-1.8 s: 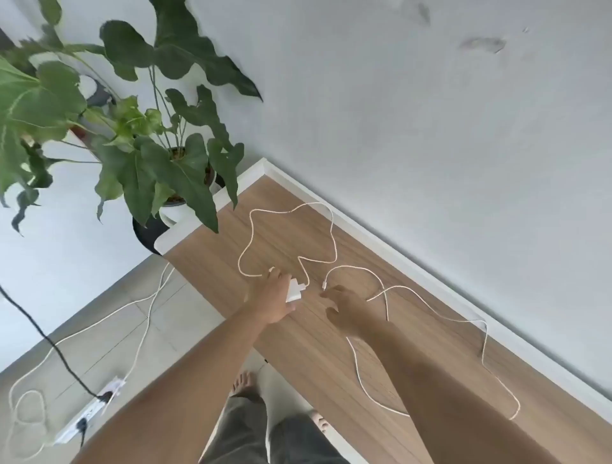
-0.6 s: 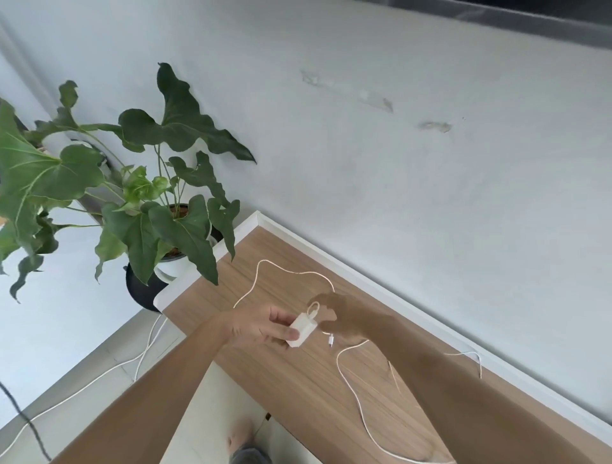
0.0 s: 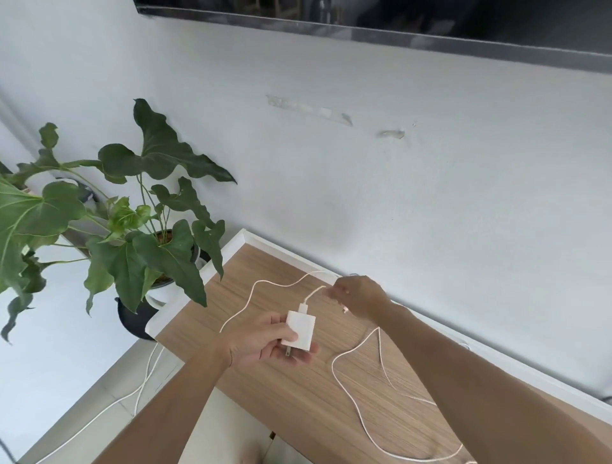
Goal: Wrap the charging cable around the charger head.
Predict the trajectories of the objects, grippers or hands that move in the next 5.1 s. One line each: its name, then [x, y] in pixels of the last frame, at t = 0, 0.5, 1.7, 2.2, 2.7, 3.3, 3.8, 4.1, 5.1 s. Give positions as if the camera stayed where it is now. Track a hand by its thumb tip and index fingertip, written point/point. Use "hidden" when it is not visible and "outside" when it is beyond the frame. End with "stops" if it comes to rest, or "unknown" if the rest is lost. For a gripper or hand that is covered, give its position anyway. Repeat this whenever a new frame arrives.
white charger with cable: [299, 330] [300, 293] [317, 249] [320, 265] [351, 290] [357, 276] [340, 260] [348, 276] [377, 293]
left hand: [296, 338]/[311, 331] [297, 300]/[307, 281] [314, 257]/[318, 252] [319, 272]/[320, 259] [346, 299]/[353, 282] [357, 289]/[364, 268] [338, 272]/[340, 256] [353, 285]/[347, 270] [369, 308]/[378, 286]
right hand: [324, 288]/[337, 302] [340, 259]/[364, 284] [355, 315]/[374, 321] [353, 323]/[369, 328] [359, 244]/[360, 253] [368, 256]/[375, 278] [359, 320]/[367, 343] [363, 313]/[390, 324] [404, 254]/[393, 268]

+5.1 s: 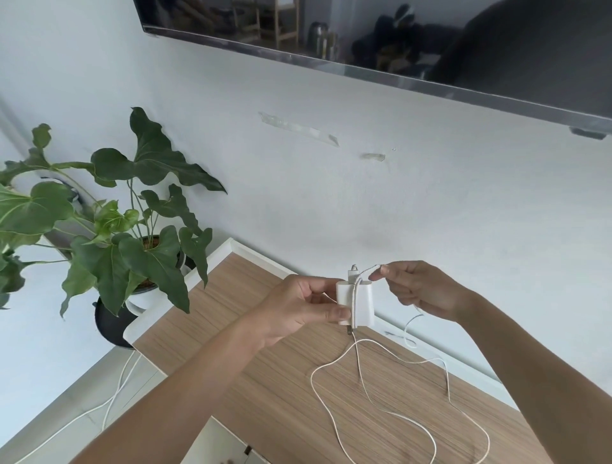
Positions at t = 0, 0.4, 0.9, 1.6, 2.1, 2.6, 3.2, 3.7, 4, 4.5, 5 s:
white charger with cable: [355, 303] [340, 263] [330, 283] [346, 304] [351, 291] [328, 258] [327, 272] [331, 290] [346, 302] [346, 294] [343, 277]
left hand: [345, 317]/[355, 296] [338, 276]/[341, 260] [331, 291]/[334, 278] [337, 310]/[346, 296] [340, 301]/[350, 281] [324, 267]/[330, 257] [323, 280]/[328, 270] [332, 298]/[335, 288] [345, 310]/[350, 295] [333, 301]/[347, 288] [334, 288]/[343, 276]
right hand: [381, 268]/[371, 281] [347, 301]/[339, 325] [344, 310]/[371, 328] [353, 265]/[360, 274] [355, 274]/[367, 294] [337, 308]/[350, 341] [342, 308]/[365, 330] [353, 263]/[350, 277] [352, 257]/[354, 274] [371, 264]/[370, 275] [351, 298]/[356, 323]

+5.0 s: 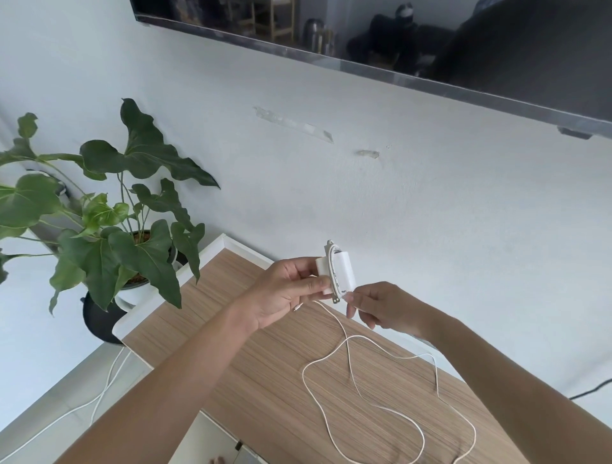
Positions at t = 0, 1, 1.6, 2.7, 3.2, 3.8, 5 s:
white charger with cable: [336, 273] [354, 301] [345, 269] [342, 268] [342, 271] [346, 268] [348, 268]
left hand: [327, 283]/[336, 272] [344, 309]/[355, 294] [338, 281]/[346, 263] [338, 276]/[343, 267] [341, 283]/[343, 267] [345, 281]/[346, 262] [345, 278]/[349, 263]
right hand: [344, 294]/[349, 318] [385, 228]/[391, 246] [352, 290]/[367, 310] [356, 294]/[374, 304] [362, 273]/[368, 277] [370, 275]/[367, 281] [365, 276]/[363, 278]

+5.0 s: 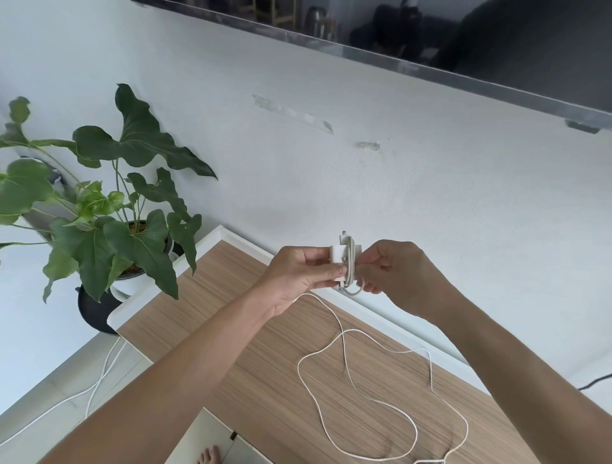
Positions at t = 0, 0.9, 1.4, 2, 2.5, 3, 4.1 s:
white charger with cable: [346, 262] [343, 264] [343, 272] [342, 274] [329, 277] [297, 307] [268, 371]
left hand: [342, 272]/[346, 257] [340, 278]/[348, 259] [340, 285]/[346, 265] [337, 288]/[346, 269] [329, 291]/[330, 275] [291, 312]/[290, 302] [264, 372]/[263, 367]
right hand: [363, 270]/[361, 272] [359, 265]/[365, 258] [342, 257]/[342, 250] [338, 247]/[345, 251] [332, 251]/[337, 256] [308, 302]/[300, 294] [275, 379]/[267, 367]

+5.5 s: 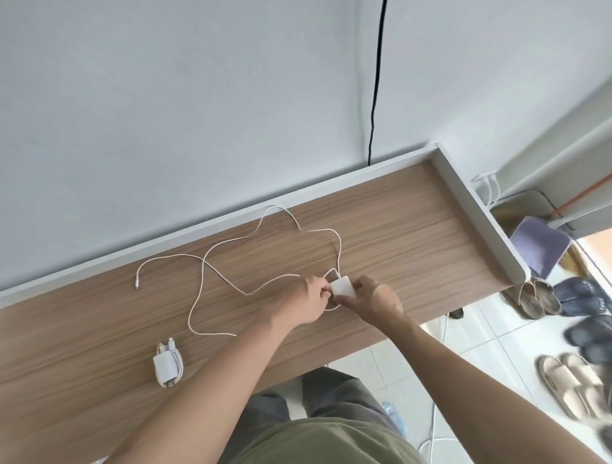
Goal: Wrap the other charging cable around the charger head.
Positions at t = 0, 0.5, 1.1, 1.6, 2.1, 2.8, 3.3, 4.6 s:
white charger with cable: [342, 288] [352, 288] [324, 286] [294, 302] [258, 315] [133, 311] [13, 281] outside
left hand: [328, 289]/[329, 290] [319, 291]/[318, 302] [315, 273]/[319, 291] [287, 287]/[289, 295] [250, 305]/[254, 298] [120, 322]/[136, 298] outside/[9, 282] [53, 333]/[68, 316]
right hand: [333, 296]/[351, 290] [353, 299]/[365, 286] [336, 296]/[333, 282] [318, 285]/[310, 257] [260, 250]/[270, 251] [197, 201]/[214, 206] [195, 279]/[223, 312] outside

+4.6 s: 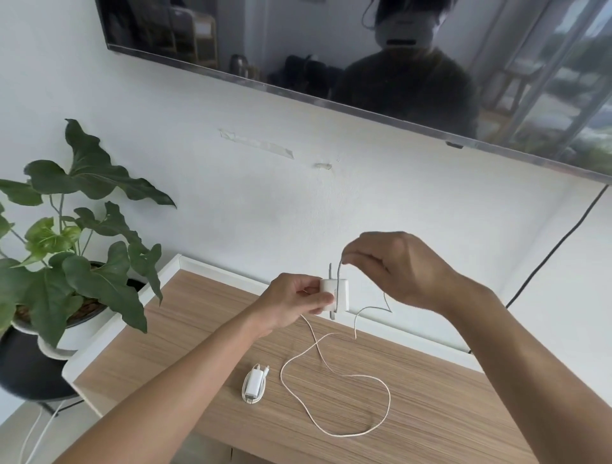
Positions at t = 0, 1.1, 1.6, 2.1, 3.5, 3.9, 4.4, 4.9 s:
white charger with cable: [335, 295] [300, 259] [286, 281] [326, 303] [304, 263] [316, 285] [337, 310] [353, 306]
left hand: [330, 298]/[332, 296] [289, 264]/[297, 255] [287, 285]/[292, 280] [321, 308]/[325, 300] [297, 265]/[305, 259] [312, 285]/[317, 280] [331, 313]/[337, 307] [343, 306]/[355, 298]
right hand: [350, 253]/[345, 258] [316, 297]/[311, 334] [292, 313]/[316, 328] [337, 260]/[334, 271] [320, 330]/[342, 369] [320, 332]/[362, 343] [342, 266]/[346, 291] [355, 261]/[370, 289]

